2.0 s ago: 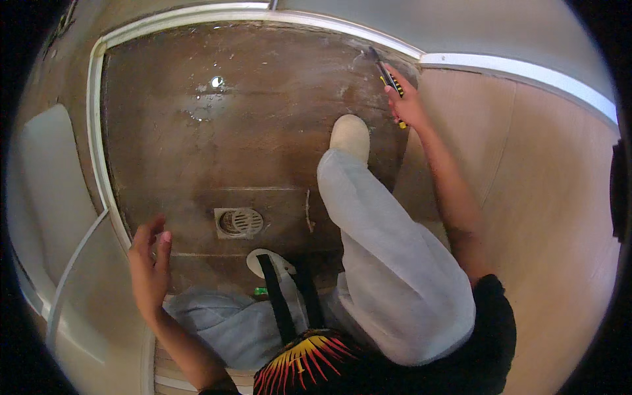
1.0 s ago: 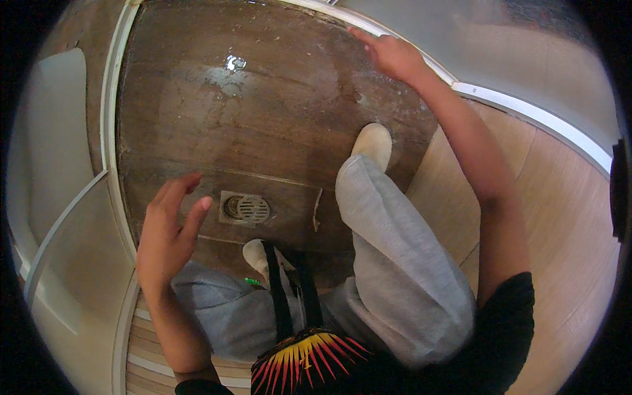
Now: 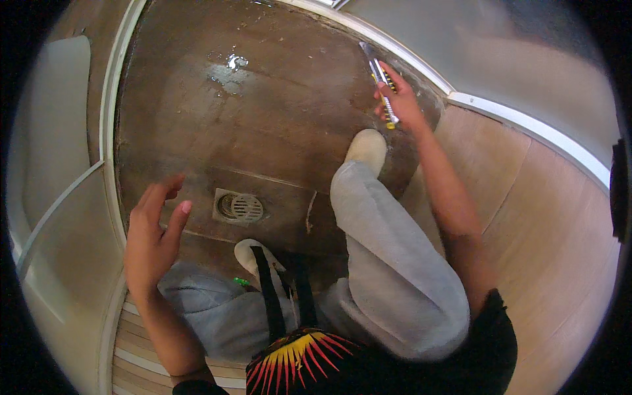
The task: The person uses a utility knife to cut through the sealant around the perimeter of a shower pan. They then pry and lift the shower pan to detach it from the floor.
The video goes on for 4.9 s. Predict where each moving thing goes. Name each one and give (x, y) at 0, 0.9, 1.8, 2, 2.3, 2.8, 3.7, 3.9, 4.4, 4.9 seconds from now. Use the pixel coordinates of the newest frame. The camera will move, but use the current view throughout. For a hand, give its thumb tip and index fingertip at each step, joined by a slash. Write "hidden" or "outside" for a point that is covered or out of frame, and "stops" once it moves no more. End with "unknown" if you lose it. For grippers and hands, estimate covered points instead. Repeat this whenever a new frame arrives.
yellow and black utility knife: (380, 83) (361, 88) (348, 81) (351, 85) (341, 72) (347, 37) (305, 51) (305, 48) (311, 49) (287, 42)
left hand: (187, 203)/(179, 180) (175, 207)/(169, 188) (180, 216)/(172, 196) (174, 228)/(165, 208) (174, 241)/(164, 217) (161, 257)/(151, 241) (159, 299)/(147, 285) (156, 295)/(144, 278) (157, 266)/(146, 248) (154, 267)/(144, 249)
right hand: (378, 85)/(380, 63) (365, 84)/(375, 73) (347, 74)/(361, 67) (349, 76)/(362, 68) (342, 65)/(359, 61) (349, 24)/(347, 25) (311, 43)/(305, 44) (312, 35)/(307, 38) (311, 38)/(310, 38) (292, 33)/(289, 33)

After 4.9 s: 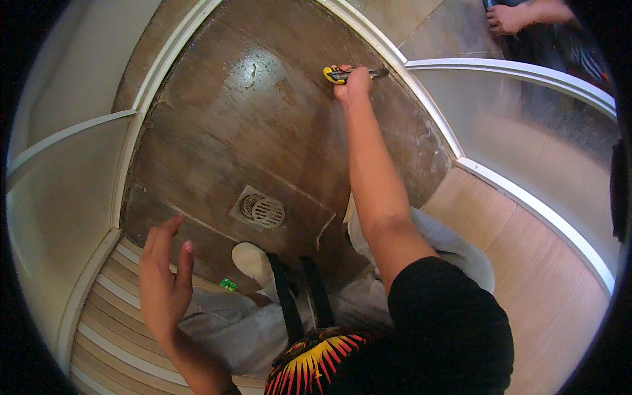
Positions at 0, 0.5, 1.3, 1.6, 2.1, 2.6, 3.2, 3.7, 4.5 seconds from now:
yellow and black utility knife: (351, 75) (357, 92) (358, 87) (354, 81) (357, 97) (360, 85) (340, 65) (313, 50) outside
left hand: (185, 244)/(178, 222) (190, 239)/(185, 214) (178, 251)/(174, 226) (181, 249)/(177, 225) (177, 243)/(175, 217) (177, 245)/(173, 221) (184, 236)/(183, 212) (191, 237)/(187, 213) (165, 262)/(157, 243)
right hand: (358, 69)/(355, 68) (368, 85)/(378, 85) (368, 76)/(366, 75) (362, 72)/(360, 74) (364, 76)/(363, 79) (368, 73)/(364, 75) (354, 56)/(355, 58) (300, 44)/(306, 31) (326, 4)/outside

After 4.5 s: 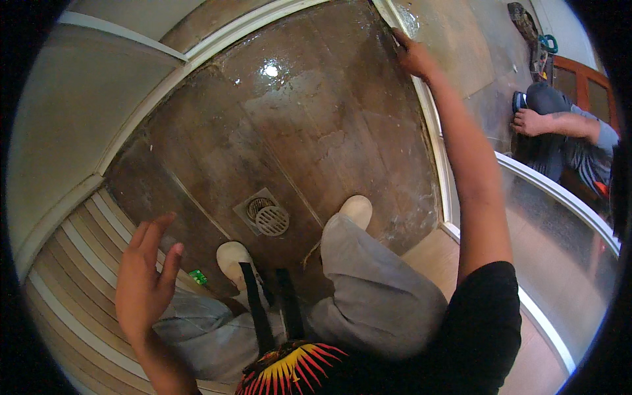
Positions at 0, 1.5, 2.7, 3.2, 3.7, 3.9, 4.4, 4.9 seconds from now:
yellow and black utility knife: (398, 42) (406, 46) (416, 73) (422, 86) (423, 94) (424, 97) (426, 104) (427, 111)
left hand: (176, 247)/(170, 220) (150, 268)/(142, 240) (116, 294)/(112, 277) (116, 300)/(112, 280) (129, 303)/(125, 285) (127, 302)/(125, 285) (128, 304)/(126, 286) (132, 306)/(129, 288)
right hand: (400, 51)/(389, 27) (412, 56)/(400, 35) (421, 84)/(412, 61) (428, 100)/(419, 77) (428, 109)/(421, 85) (428, 110)/(422, 87) (432, 119)/(425, 95) (433, 126)/(427, 101)

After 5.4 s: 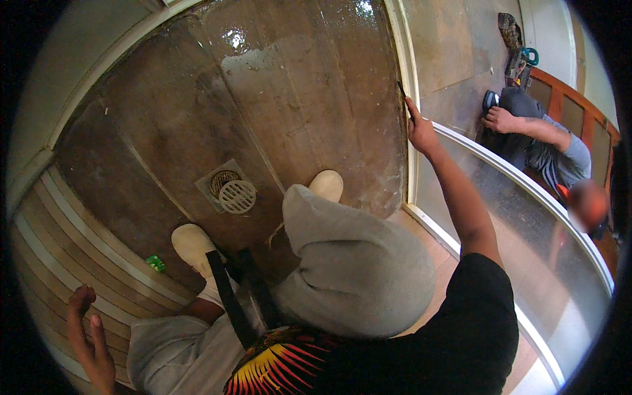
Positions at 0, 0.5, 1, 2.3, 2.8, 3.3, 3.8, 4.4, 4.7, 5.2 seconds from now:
yellow and black utility knife: (407, 105) (411, 118) (409, 125) (407, 154) (402, 89) (367, 53) (357, 50) (366, 70) (366, 122) (361, 98)
right hand: (410, 122)/(408, 97) (413, 134)/(413, 111) (410, 141)/(412, 117) (408, 171)/(411, 148) (394, 96)/(403, 76) (377, 40)/(363, 45) (360, 41)/(355, 31) (367, 67)/(361, 63) (369, 119)/(371, 119) (364, 96)/(373, 97)

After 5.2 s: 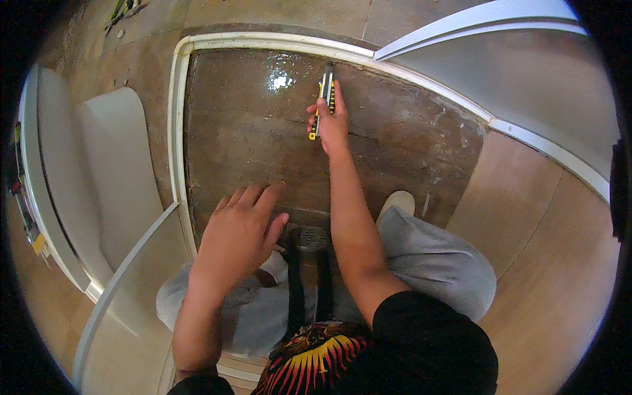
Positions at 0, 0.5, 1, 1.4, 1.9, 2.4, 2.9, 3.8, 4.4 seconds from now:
yellow and black utility knife: (323, 102) (326, 102) (325, 105) (298, 89) (272, 90) (318, 92) (281, 87) (270, 101) (224, 78)
left hand: (278, 221)/(271, 192) (279, 239)/(272, 216) (270, 227)/(265, 204) (255, 241)/(253, 213) (233, 239)/(234, 212) (244, 236)/(245, 207) (239, 256)/(246, 221) (227, 259)/(230, 230) (208, 263)/(214, 232)
right hand: (319, 102)/(335, 84) (318, 98)/(331, 79) (318, 103)/(341, 87) (291, 84)/(323, 77) (265, 87)/(294, 75) (309, 84)/(341, 79) (270, 84)/(305, 74) (252, 100)/(280, 82) (218, 79)/(247, 62)

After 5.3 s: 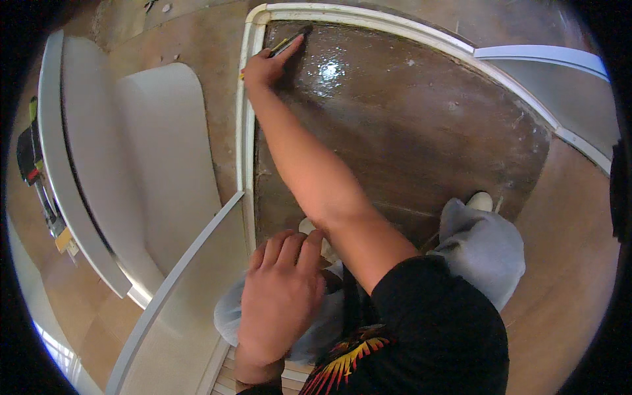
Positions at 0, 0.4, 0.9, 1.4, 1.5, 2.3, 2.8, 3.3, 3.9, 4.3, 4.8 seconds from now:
yellow and black utility knife: (276, 51) (335, 72) (297, 55) (316, 69) (310, 56) (282, 58) (289, 65) (293, 63) (298, 65) (284, 64) (289, 61)
left hand: (310, 271)/(316, 237) (319, 275)/(326, 243) (323, 274)/(330, 243) (328, 277)/(335, 248) (334, 276)/(341, 246) (324, 269)/(327, 232) (328, 268)/(334, 233) (341, 261)/(348, 227) (339, 256)/(345, 223) (340, 255)/(343, 222) (336, 263)/(339, 231)
right hand: (269, 53)/(305, 37) (317, 66)/(349, 54) (281, 62)/(320, 45) (299, 72)/(331, 54) (301, 60)/(334, 42) (272, 61)/(307, 43) (281, 69)/(311, 45) (279, 70)/(306, 46) (287, 67)/(316, 46) (279, 58)/(292, 38) (281, 56)/(287, 38)

